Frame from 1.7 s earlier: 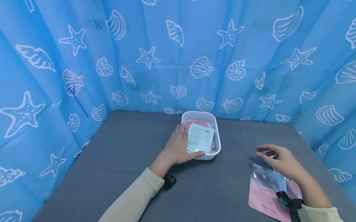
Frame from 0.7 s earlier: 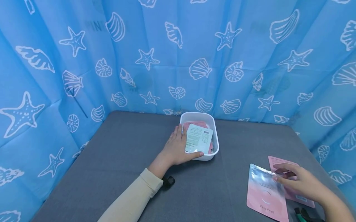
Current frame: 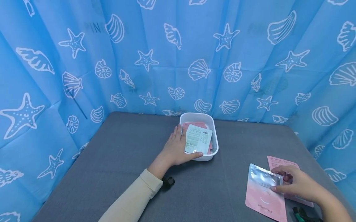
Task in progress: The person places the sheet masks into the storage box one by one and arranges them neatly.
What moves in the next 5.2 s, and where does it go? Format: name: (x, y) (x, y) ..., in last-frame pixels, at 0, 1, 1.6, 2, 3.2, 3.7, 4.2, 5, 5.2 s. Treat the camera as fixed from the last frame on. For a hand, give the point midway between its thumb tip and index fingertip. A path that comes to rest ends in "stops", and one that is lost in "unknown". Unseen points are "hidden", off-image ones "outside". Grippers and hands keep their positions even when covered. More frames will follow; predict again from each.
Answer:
silver and pink sheet mask packet: (266, 192) (265, 192) (262, 180) (250, 158) (209, 138) (201, 139) stops
right hand: (275, 180) (275, 182) (265, 163) (258, 143) (221, 128) (216, 133) (216, 134) (245, 142) (259, 148)

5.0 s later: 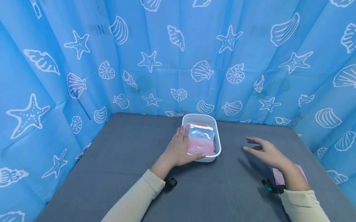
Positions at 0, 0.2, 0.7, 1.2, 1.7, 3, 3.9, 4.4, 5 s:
pink sheet mask packet with printed text: (289, 178) (289, 178) (289, 178) (289, 178) (294, 181) (287, 175) (270, 159) (247, 139) (223, 128)
right hand: (248, 143) (262, 149) (292, 162) (294, 167) (296, 174) (288, 165) (270, 146) (250, 128) (226, 119)

